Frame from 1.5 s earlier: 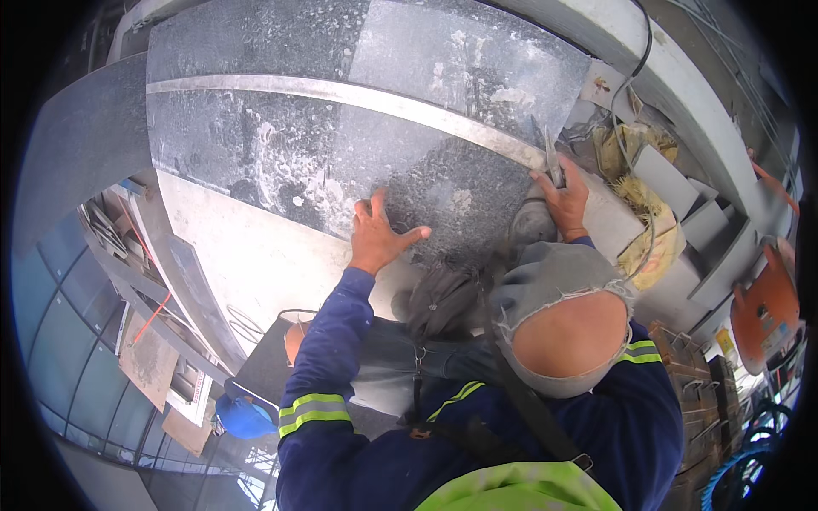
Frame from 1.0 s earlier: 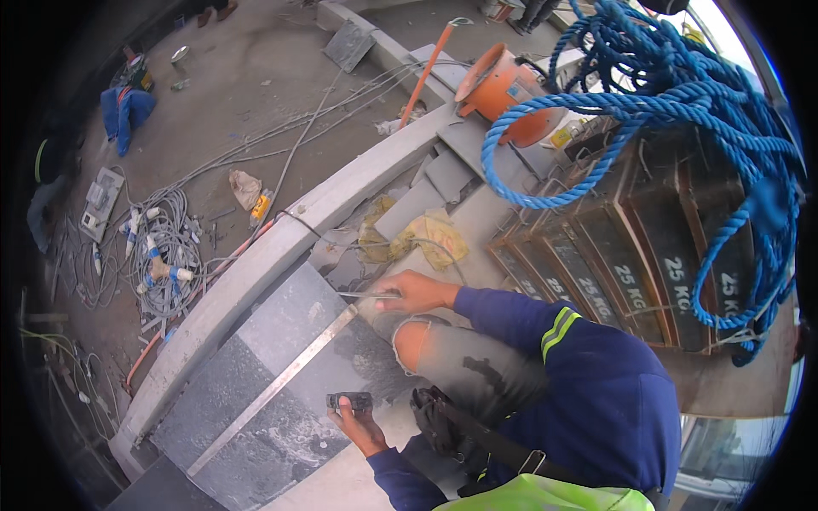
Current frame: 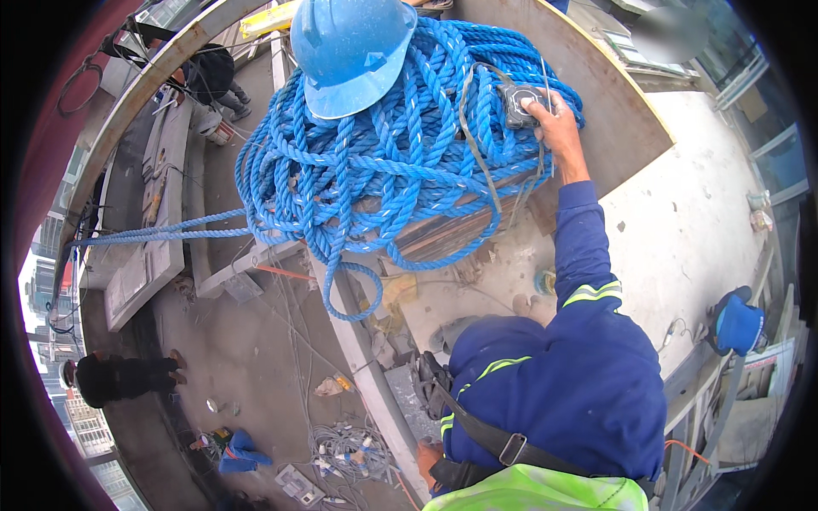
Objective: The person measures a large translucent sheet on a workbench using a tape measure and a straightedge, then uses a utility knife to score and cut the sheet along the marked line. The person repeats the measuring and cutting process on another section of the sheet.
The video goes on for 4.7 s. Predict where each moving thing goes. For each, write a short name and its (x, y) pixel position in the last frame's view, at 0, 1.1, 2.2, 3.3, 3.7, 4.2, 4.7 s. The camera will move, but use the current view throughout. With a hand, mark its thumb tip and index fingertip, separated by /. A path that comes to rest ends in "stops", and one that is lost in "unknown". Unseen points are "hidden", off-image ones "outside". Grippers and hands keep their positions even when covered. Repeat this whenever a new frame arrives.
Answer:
long metal straightedge: (431, 418) (431, 418) (464, 435) stops
thin metal scoring knife: (547, 87) (416, 417) (433, 366) (434, 375) (433, 373) hidden hidden
left hand: (419, 427)/(402, 424) (590, 454)/(585, 454) (481, 490)/(489, 494) (480, 501)/(483, 501) stops
right hand: (526, 102)/(533, 96) (427, 424)/(424, 419) (433, 376)/(433, 359) (433, 384)/(438, 369) (433, 382)/(438, 366) stops

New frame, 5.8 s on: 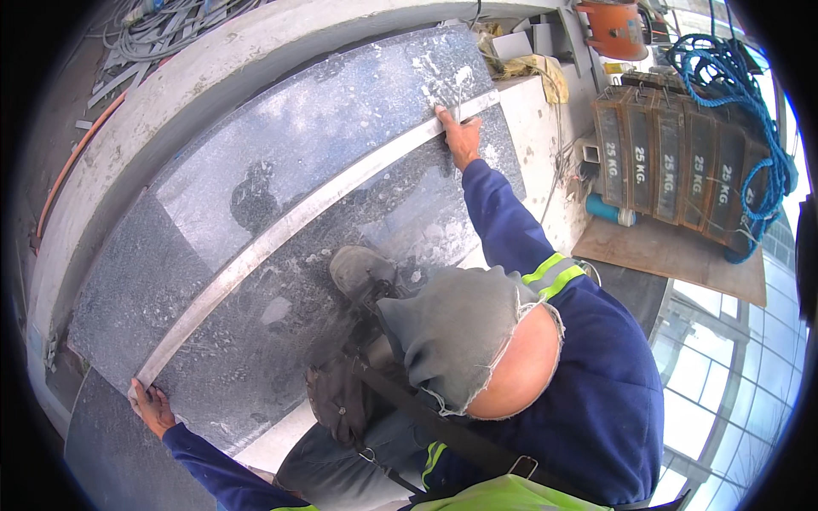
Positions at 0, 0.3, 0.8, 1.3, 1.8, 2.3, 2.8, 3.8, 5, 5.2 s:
long metal straightedge: (297, 220) (294, 223) (290, 224) (248, 256) (253, 256) (258, 247) (262, 244) (208, 306) (216, 297) (217, 296)
left hand: (133, 379)/(134, 386) (132, 380)/(132, 388) (137, 384)/(137, 393) (138, 372)/(135, 385) (140, 377)/(134, 389) (136, 376)/(132, 382) (139, 377)/(137, 401) (211, 299)/(189, 328) (212, 304)/(188, 331) (214, 298)/(179, 332)
right hand: (441, 110)/(463, 116) (441, 112)/(463, 120) (439, 106)/(462, 112) (447, 103)/(453, 116) (444, 106)/(449, 113) (450, 107)/(460, 110) (448, 105)/(456, 112) (158, 358)/(136, 362) (164, 345)/(144, 351) (152, 355)/(132, 361)

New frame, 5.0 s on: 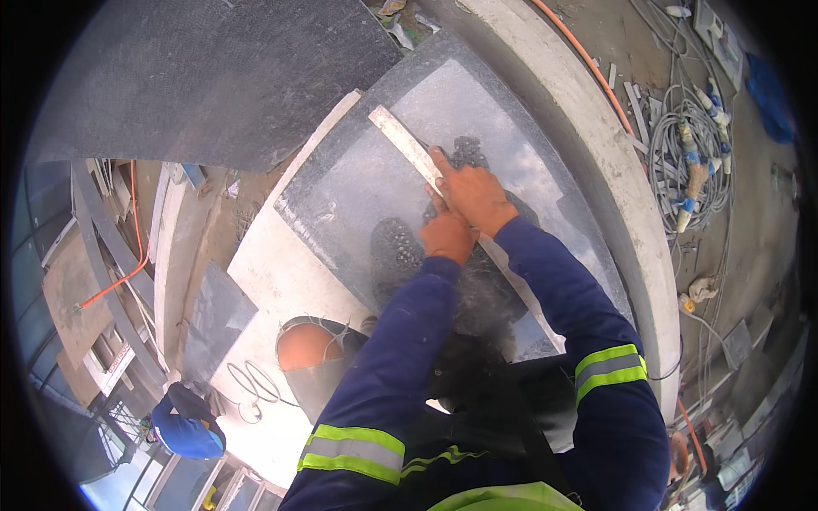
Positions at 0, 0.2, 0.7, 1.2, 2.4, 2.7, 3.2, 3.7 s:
long metal straightedge: (483, 238) (485, 240) (457, 197) (494, 250) (529, 276) (516, 274) (506, 281) (500, 297)
thin metal scoring knife: (444, 156) (424, 122) (418, 113) (499, 232) (580, 419) (579, 337) (558, 316) (601, 411)
left hand: (475, 231)/(442, 192) (480, 233)/(444, 184) (479, 235)/(442, 184) (478, 230)/(428, 176) (477, 209)/(430, 151) (462, 205)/(415, 149) (460, 206)/(417, 166) (447, 198)/(403, 162)
right hand: (448, 178)/(435, 144) (430, 153)/(419, 118) (422, 143)/(412, 112) (517, 260)/(504, 231) (568, 434)/(581, 425) (582, 359)/(582, 334) (558, 334)/(558, 314) (604, 423)/(601, 412)

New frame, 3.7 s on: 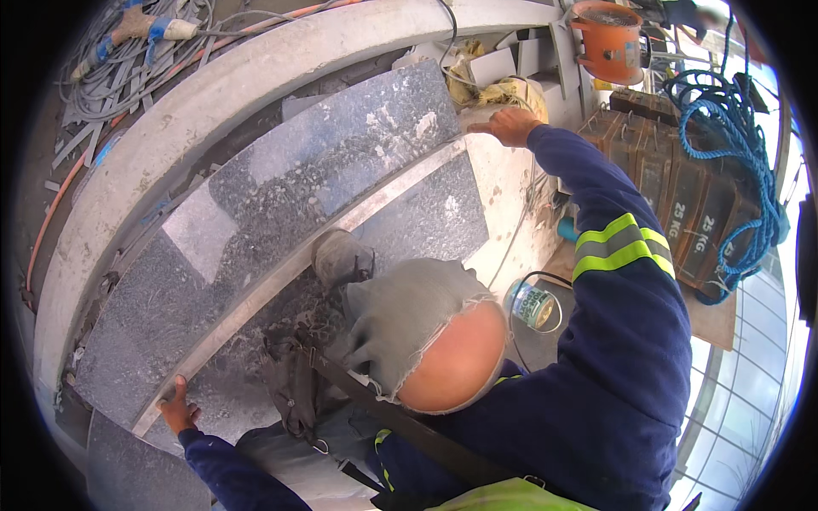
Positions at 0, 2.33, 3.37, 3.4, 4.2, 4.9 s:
long metal straightedge: (288, 268) (201, 380) (181, 402) (182, 405) (216, 339) hidden
thin metal scoring knife: (473, 130) (146, 395) (146, 404) (148, 407) (220, 288) hidden
left hand: (178, 375)/(167, 397) (194, 359)/(169, 398) (196, 351)/(183, 373) (198, 353)/(186, 373) (185, 363)/(160, 391) outside
right hand: (495, 128)/(475, 128) (157, 373)/(137, 381) (154, 408)/(140, 409) (157, 409)/(144, 410) (260, 289)/(236, 273) (686, 484)/(743, 409)

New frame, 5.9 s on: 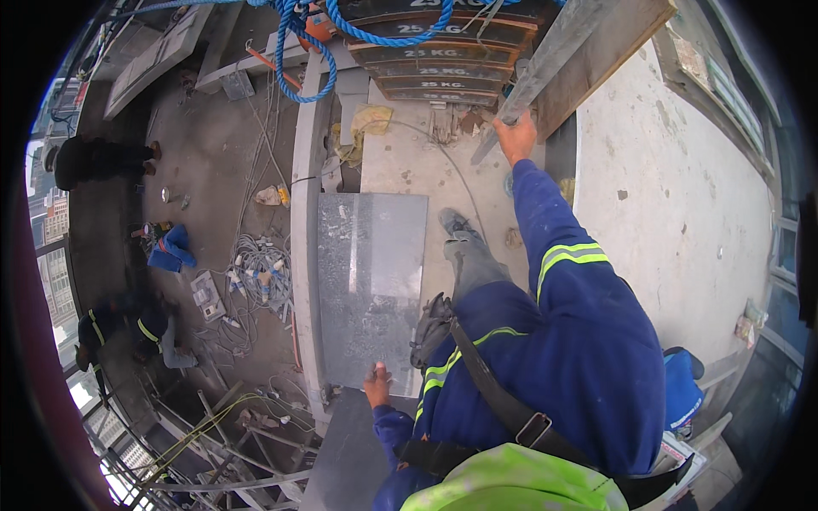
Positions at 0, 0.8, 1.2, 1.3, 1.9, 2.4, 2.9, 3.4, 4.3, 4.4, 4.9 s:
long metal straightedge: (539, 70) (533, 24) (468, 39) stops
thin metal scoring knife: hidden (527, 87) outside outside outside outside outside outside outside stops
left hand: (380, 363)/(375, 364) (367, 314)/(360, 317) (365, 195)/(341, 177) (522, 291)/(459, 202) (386, 423)/(399, 369) (272, 136)/(269, 123) (176, 8)/outside unknown
right hand: (496, 122)/(516, 114) (510, 92)/(524, 95) outside outside outside outside outside outside outside outside outside

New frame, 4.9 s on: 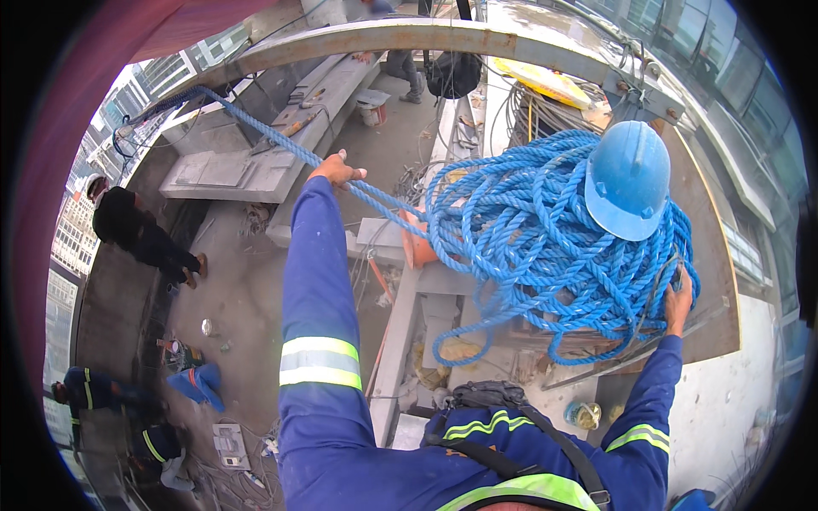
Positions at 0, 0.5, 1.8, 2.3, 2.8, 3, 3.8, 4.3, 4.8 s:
dark tape measure: (675, 278) (675, 281) (676, 282) (675, 269) (657, 249) (656, 240) (655, 226) outside outside
thin metal scoring knife: (680, 271) (681, 274) (682, 274) (684, 266) (676, 257) (678, 252) (678, 262) outside outside
left hand: (363, 175)/(337, 151) (366, 176)/(351, 156) (403, 265)/(384, 245) (404, 426)/(404, 428) (456, 452)/(449, 450) (497, 501)/(489, 494) outside outside outside
right hand: (669, 285)/(682, 265) (671, 288)/(684, 269) (669, 286)/(684, 267) (668, 278)/(678, 263) (664, 266)/(674, 259) (664, 259)/(678, 253) (667, 268)/(679, 258) outside outside

